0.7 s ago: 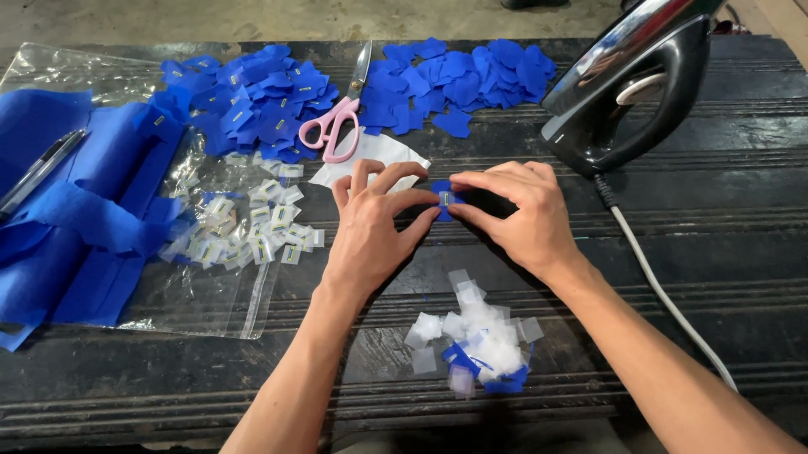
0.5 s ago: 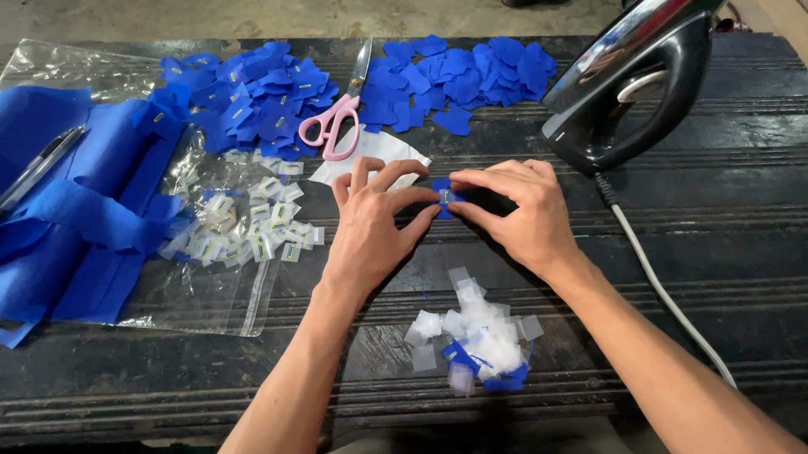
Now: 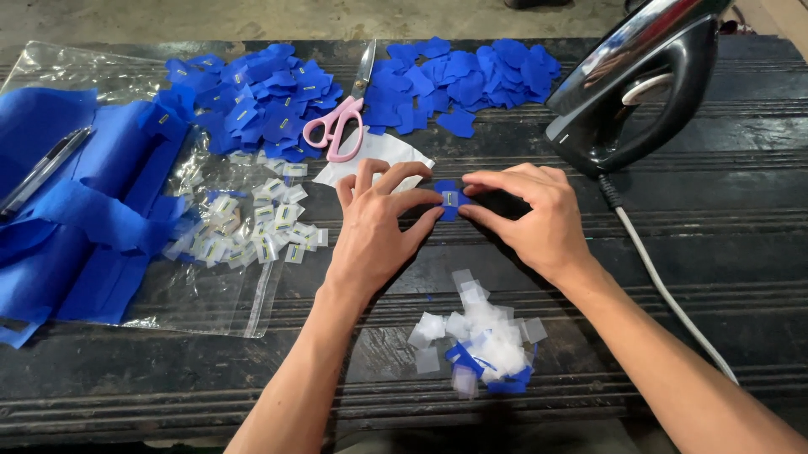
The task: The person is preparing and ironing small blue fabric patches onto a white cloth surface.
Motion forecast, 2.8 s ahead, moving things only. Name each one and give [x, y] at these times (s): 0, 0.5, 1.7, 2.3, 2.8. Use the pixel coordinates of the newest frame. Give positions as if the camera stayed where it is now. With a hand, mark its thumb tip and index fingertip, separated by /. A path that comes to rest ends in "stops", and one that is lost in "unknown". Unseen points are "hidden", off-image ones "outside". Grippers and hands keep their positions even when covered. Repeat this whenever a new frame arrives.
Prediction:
left hand: [437, 214]/[439, 205] [437, 210]/[437, 204] [407, 195]/[397, 151] [398, 184]/[382, 154] [380, 182]/[395, 171]
right hand: [463, 206]/[463, 177] [463, 207]/[465, 174] [466, 191]/[470, 172] stops

